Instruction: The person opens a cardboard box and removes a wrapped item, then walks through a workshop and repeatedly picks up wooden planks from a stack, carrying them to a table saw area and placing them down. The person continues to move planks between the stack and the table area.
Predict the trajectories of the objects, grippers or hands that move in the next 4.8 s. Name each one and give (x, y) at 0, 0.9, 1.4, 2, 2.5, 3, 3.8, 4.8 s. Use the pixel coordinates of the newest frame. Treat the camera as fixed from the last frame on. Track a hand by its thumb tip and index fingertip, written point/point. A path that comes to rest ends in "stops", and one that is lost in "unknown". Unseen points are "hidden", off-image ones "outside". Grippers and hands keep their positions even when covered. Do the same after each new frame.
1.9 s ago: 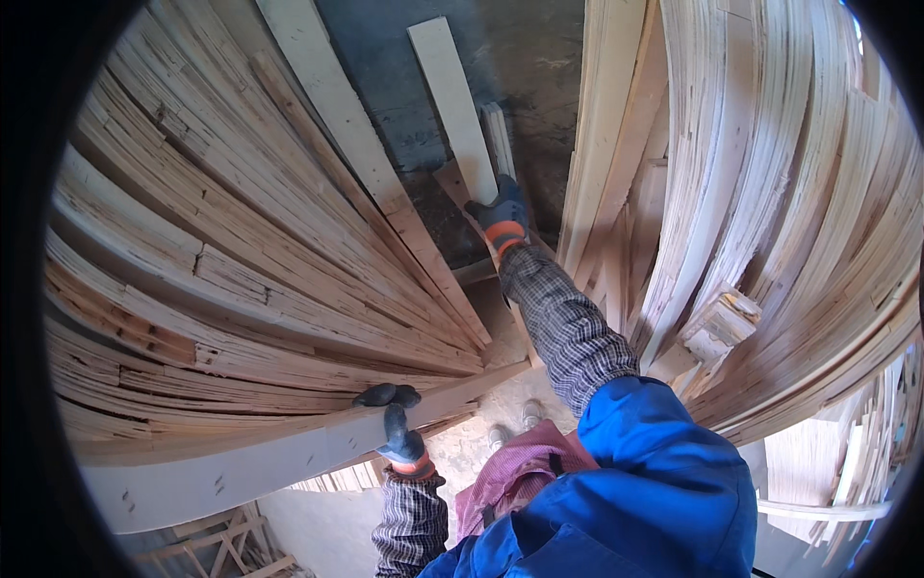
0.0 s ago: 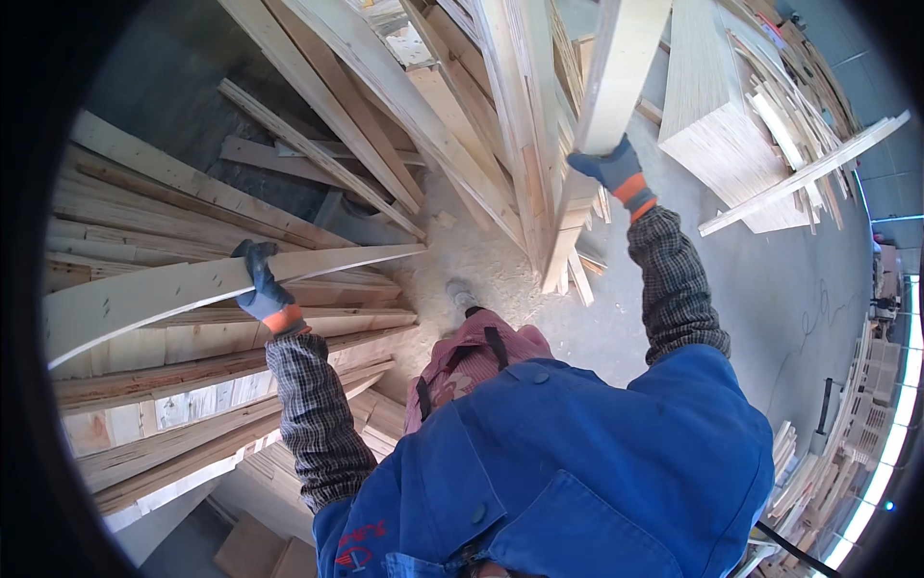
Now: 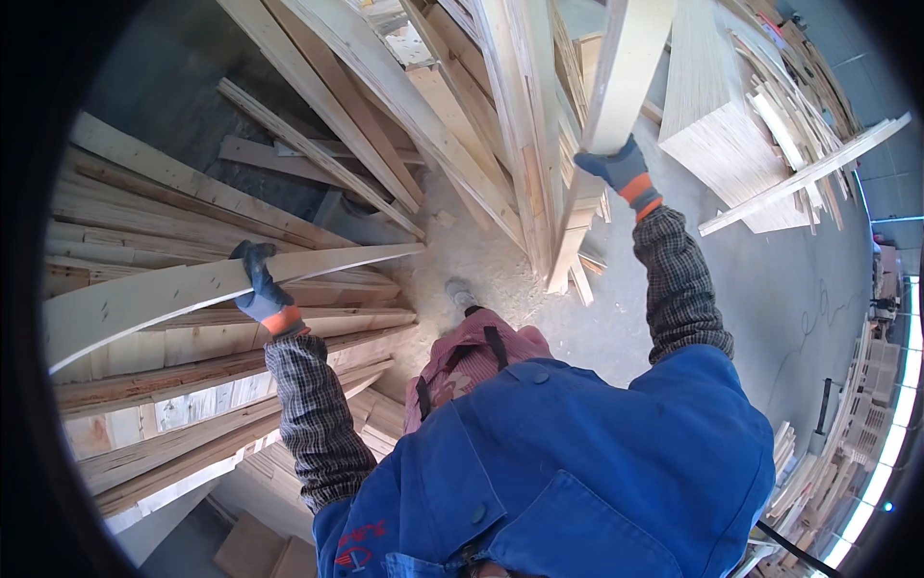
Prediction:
long pale wooden plank: (224, 280) (225, 276) (209, 293) (218, 304) (246, 328) (218, 314) (236, 280) (230, 308)
short pale wooden board: (612, 116) (625, 92) (583, 113) hidden hidden hidden hidden hidden
short reddish wooden plank: (321, 159) (321, 159) (321, 159) (321, 159) (294, 134) (369, 170) (642, 206) (559, 165)
left hand: (254, 253)/(252, 246) (247, 250)/(249, 238) (250, 258)/(245, 249) (259, 256)/(247, 254) (264, 280)/(254, 284) (255, 269)/(247, 266) (276, 252)/(274, 243) (258, 268)/(256, 262)
right hand: (576, 157)/(595, 130) (598, 103)/(620, 80) (572, 99)/(580, 84) (386, 210)/(397, 194) (289, 151)/(301, 135) (364, 193)/(371, 170) (627, 236)/(636, 225) (581, 178)/(592, 161)

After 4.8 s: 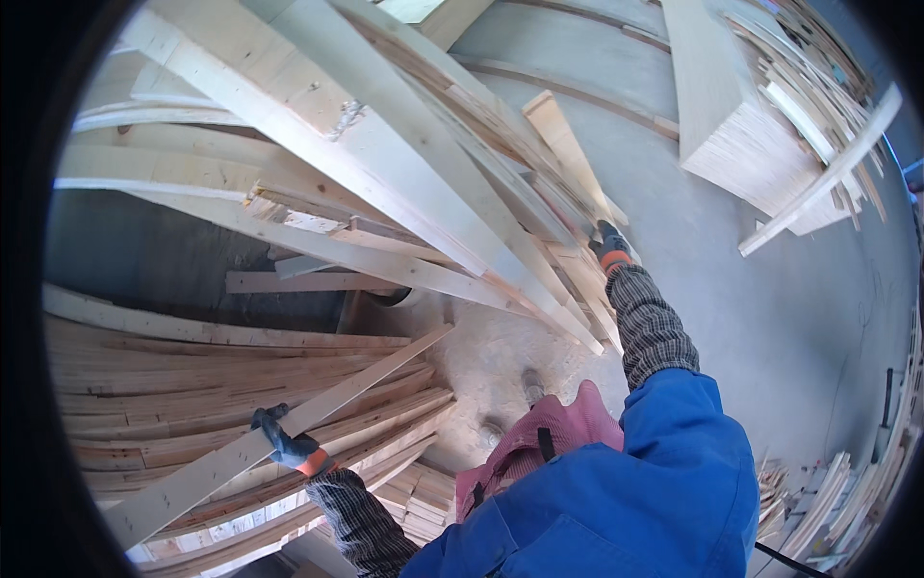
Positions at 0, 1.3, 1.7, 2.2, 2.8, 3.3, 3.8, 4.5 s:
long pale wooden plank: (248, 451) (763, 167) (855, 328) (832, 346) (830, 349) (857, 339) (879, 340) (887, 381)
left hand: (263, 419)/(263, 409) (737, 449)/(733, 424) (796, 425)/(793, 414) (808, 375)/(809, 359) (836, 356)/(837, 338) (865, 341)/(867, 326) (886, 337)/(887, 323) (898, 362)/(901, 353)
right hand: (593, 245)/(602, 222) (676, 495)/(680, 493) (743, 482)/(743, 480) (778, 443)/(776, 441) (808, 393)/(808, 391) (854, 380)/(852, 378) (863, 386)/(861, 387) (885, 399)/(885, 399)

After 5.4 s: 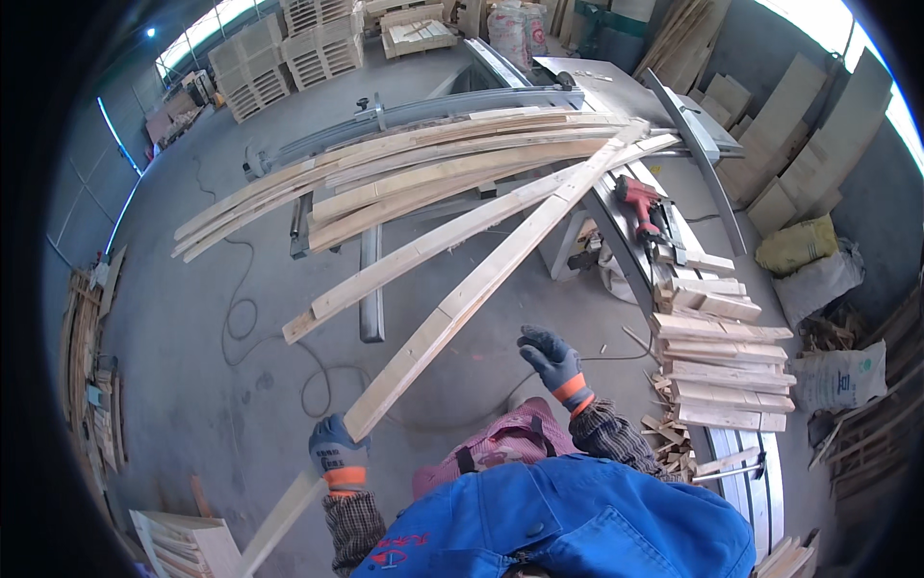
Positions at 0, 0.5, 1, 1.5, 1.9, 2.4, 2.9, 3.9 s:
long pale wooden plank: (433, 335) (425, 271) (445, 219) (446, 213) (425, 238) (412, 247) stops
wooden plank with notched end: (469, 227) (474, 222) (498, 228) (483, 275) stops
left hand: (361, 433)/(344, 424) (375, 287)/(365, 271) (386, 224)/(382, 208) (388, 207)/(383, 193) (386, 228)/(381, 211) (399, 170)/(390, 154) (400, 149)/(391, 141) (405, 150)/(391, 149)
right hand: (526, 350)/(525, 331) (543, 214)/(546, 211) (537, 169)/(539, 163) (496, 130)/(499, 122) (474, 117)/(474, 111) (407, 125)/(403, 122) (389, 125)/(384, 123) (431, 140)/(426, 134)

